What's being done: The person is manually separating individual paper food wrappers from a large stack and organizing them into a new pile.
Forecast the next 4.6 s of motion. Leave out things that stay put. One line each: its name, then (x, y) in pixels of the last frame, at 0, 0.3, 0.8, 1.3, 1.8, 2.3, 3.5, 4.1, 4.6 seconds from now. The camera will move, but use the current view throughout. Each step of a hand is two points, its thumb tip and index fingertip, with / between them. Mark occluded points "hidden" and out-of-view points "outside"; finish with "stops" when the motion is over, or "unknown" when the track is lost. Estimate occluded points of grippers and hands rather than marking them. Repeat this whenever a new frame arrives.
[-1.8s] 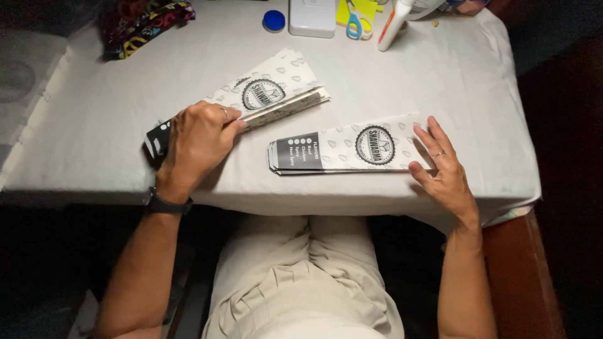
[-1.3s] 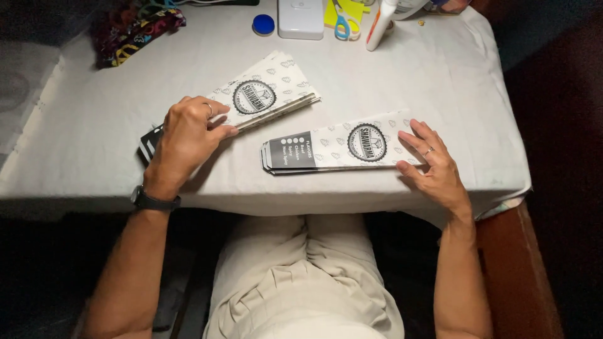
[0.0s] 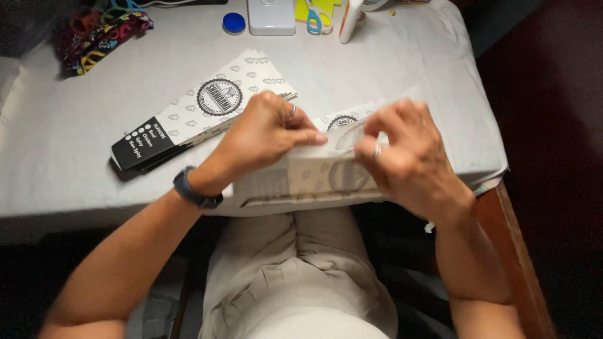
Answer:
bunch of folded shawarma wrappers: (325, 171) (361, 238) (361, 230) (352, 197) (344, 197) (360, 217) (351, 197) (343, 203) (374, 249)
printed paper wrapper: hidden (325, 121) (331, 125) (327, 134) (327, 134) hidden hidden hidden hidden
printed paper wrapper: hidden hidden hidden hidden hidden (323, 146) (326, 132) (326, 132) hidden
left hand: (329, 142)/(321, 141) (308, 80)/(296, 78) (326, 135)/(310, 140) (340, 203)/(331, 200) (333, 190)/(327, 186) (308, 107)/(305, 106) (334, 196)/(328, 196) (334, 199)/(328, 193) (305, 88)/(296, 85)
right hand: (351, 148)/(369, 146) (401, 277)/(398, 268) (414, 237)/(399, 239) (376, 186)/(384, 195) (366, 185)/(361, 179) (390, 240)/(395, 233) (373, 181)/(373, 191) (357, 192)/(354, 182) (423, 260)/(409, 260)

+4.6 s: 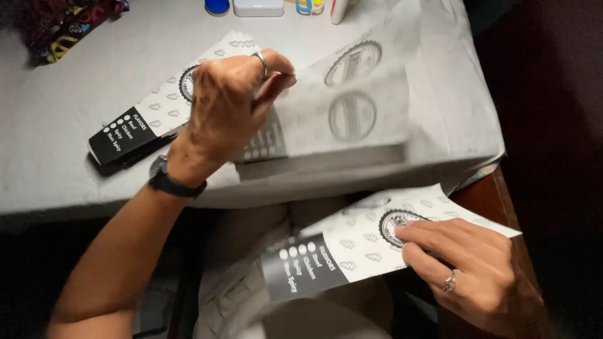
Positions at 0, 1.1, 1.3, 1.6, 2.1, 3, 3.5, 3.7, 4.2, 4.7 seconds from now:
bunch of folded shawarma wrappers: (372, 245) (338, 194) (336, 195) (331, 204) (373, 245) (344, 203) (335, 209) (341, 215) (364, 225) (365, 205)
printed paper wrapper: (325, 104) (317, 123) (317, 123) (317, 123) hidden hidden hidden hidden hidden hidden
printed paper wrapper: hidden hidden hidden hidden (321, 101) (317, 117) (317, 117) (317, 117) hidden hidden
printed paper wrapper: hidden hidden hidden hidden hidden hidden hidden (327, 158) (321, 110) (312, 113)
left hand: (294, 74)/(284, 72) (327, 185)/(322, 185) (326, 184)/(322, 182) (330, 183)/(325, 180) (293, 66)/(281, 78) (336, 193)/(331, 193) (340, 201)/(330, 193) (315, 135)/(311, 139) (303, 95)/(285, 108) (359, 213)/(324, 214)
right hand: (424, 254)/(408, 254) (363, 180)/(352, 172) (356, 185)/(351, 178) (352, 187)/(364, 187) (410, 257)/(405, 260) (368, 185)/(364, 189) (360, 189)/(366, 191) (374, 221)/(381, 224) (387, 240)/(389, 239) (396, 217)/(390, 221)

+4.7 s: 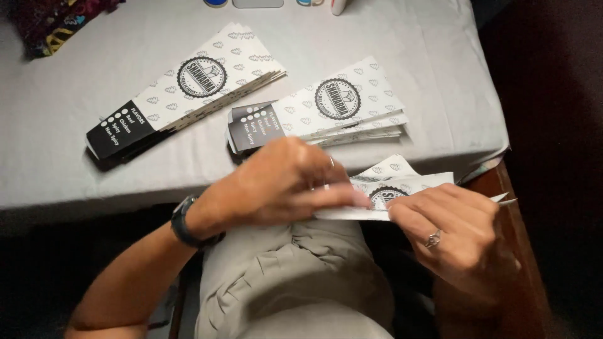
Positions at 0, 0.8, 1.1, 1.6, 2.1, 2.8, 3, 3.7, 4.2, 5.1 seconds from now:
bunch of folded shawarma wrappers: (367, 198) (336, 190) (332, 201) (360, 249) (349, 188) (339, 193) (339, 196) (362, 222) (356, 221) (350, 227)
left hand: (362, 205)/(326, 208) (334, 190)/(326, 182) (336, 183)/(330, 178) (293, 84)/(295, 79) (350, 200)/(338, 177) (330, 185)/(324, 181) (336, 189)/(331, 183) (297, 71)/(289, 85) (270, 87)/(288, 91) (324, 138)/(309, 131)
right hand: (399, 209)/(393, 213) (362, 179)/(363, 171) (358, 187)/(374, 180) (398, 240)/(395, 234) (377, 180)/(380, 189) (359, 181)/(352, 173) (353, 178)/(356, 174) (394, 241)/(393, 242) (401, 244)/(388, 240) (387, 230)/(379, 230)

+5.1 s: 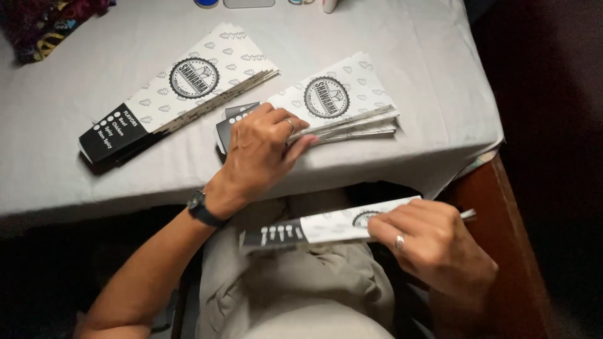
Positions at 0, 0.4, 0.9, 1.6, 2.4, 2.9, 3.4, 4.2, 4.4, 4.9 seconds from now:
bunch of folded shawarma wrappers: (344, 226) (340, 191) (334, 198) (358, 245) (342, 196) (333, 199) (342, 235) (342, 218) (338, 203) (334, 205)
printed paper wrapper: hidden hidden hidden (310, 80) (304, 105) (304, 105) hidden hidden hidden hidden
printed paper wrapper: hidden hidden hidden hidden hidden hidden (303, 124) (307, 103) stops
left hand: (316, 137)/(302, 131) (321, 192)/(320, 193) (332, 192)/(326, 185) (278, 60)/(273, 73) (330, 197)/(320, 196) (329, 189)/(323, 185) (294, 85)/(283, 79) (318, 129)/(279, 137) (338, 168)/(315, 165) (329, 190)/(327, 186)
right hand: (381, 228)/(373, 228) (359, 176)/(366, 187) (350, 183)/(343, 175) (395, 254)/(390, 258) (359, 179)/(363, 188) (356, 187)/(345, 175) (405, 279)/(399, 258) (379, 215)/(377, 218) (372, 195)/(370, 202) (357, 190)/(352, 180)

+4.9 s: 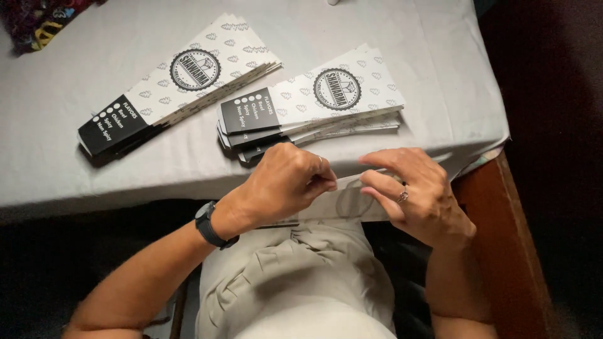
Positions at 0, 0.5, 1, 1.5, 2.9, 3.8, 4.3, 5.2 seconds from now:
bunch of folded shawarma wrappers: (337, 201) (331, 180) (332, 114) (337, 143) (416, 119) (315, 90) (317, 94) (316, 96)
printed paper wrapper: hidden hidden (333, 70) (329, 70) (292, 86) hidden hidden hidden
left hand: (332, 185)/(330, 182) (310, 106)/(312, 118) (312, 63)/(301, 64) (306, 61)/(298, 66) (301, 128)/(279, 135) (293, 155)/(283, 84) (293, 143)/(285, 95) (305, 147)/(288, 94)
right hand: (361, 185)/(356, 176) (368, 203)/(383, 209) (369, 155)/(366, 140) (354, 147)/(349, 133) (488, 77)/(471, 68) (312, 151)/(306, 149) (301, 163)/(301, 139) (388, 97)/(404, 60)

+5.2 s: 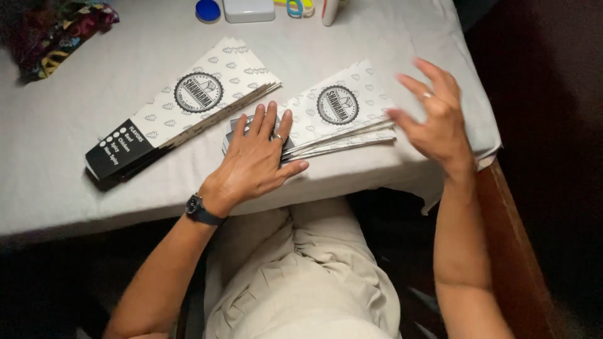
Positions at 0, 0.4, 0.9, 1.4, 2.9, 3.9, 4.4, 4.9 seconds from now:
bunch of folded shawarma wrappers: (316, 113) (315, 122) (322, 129) (320, 126) (320, 126) hidden hidden hidden
small pile of shawarma wrappers: (316, 124) (316, 129) (323, 132) (319, 137) stops
bunch of folded shawarma wrappers: hidden hidden hidden hidden (184, 109) (340, 208) (373, 272) (346, 207)
printed paper wrapper: hidden hidden hidden hidden hidden (313, 117) (310, 120) (303, 127)
left hand: (306, 163)/(289, 112) (288, 167)/(291, 101) (296, 173)/(297, 100) (303, 150)/(301, 113) (165, 91)/(166, 91) (297, 99)/(297, 99) (293, 98)/(285, 113) (338, 219)/(324, 192)
right hand: (385, 113)/(399, 77) (355, 161)/(306, 91) (360, 157)/(320, 95) (300, 151)/(294, 110) (386, 113)/(396, 85) (385, 223)/(382, 225) (425, 283)/(418, 273) (369, 187)/(376, 194)

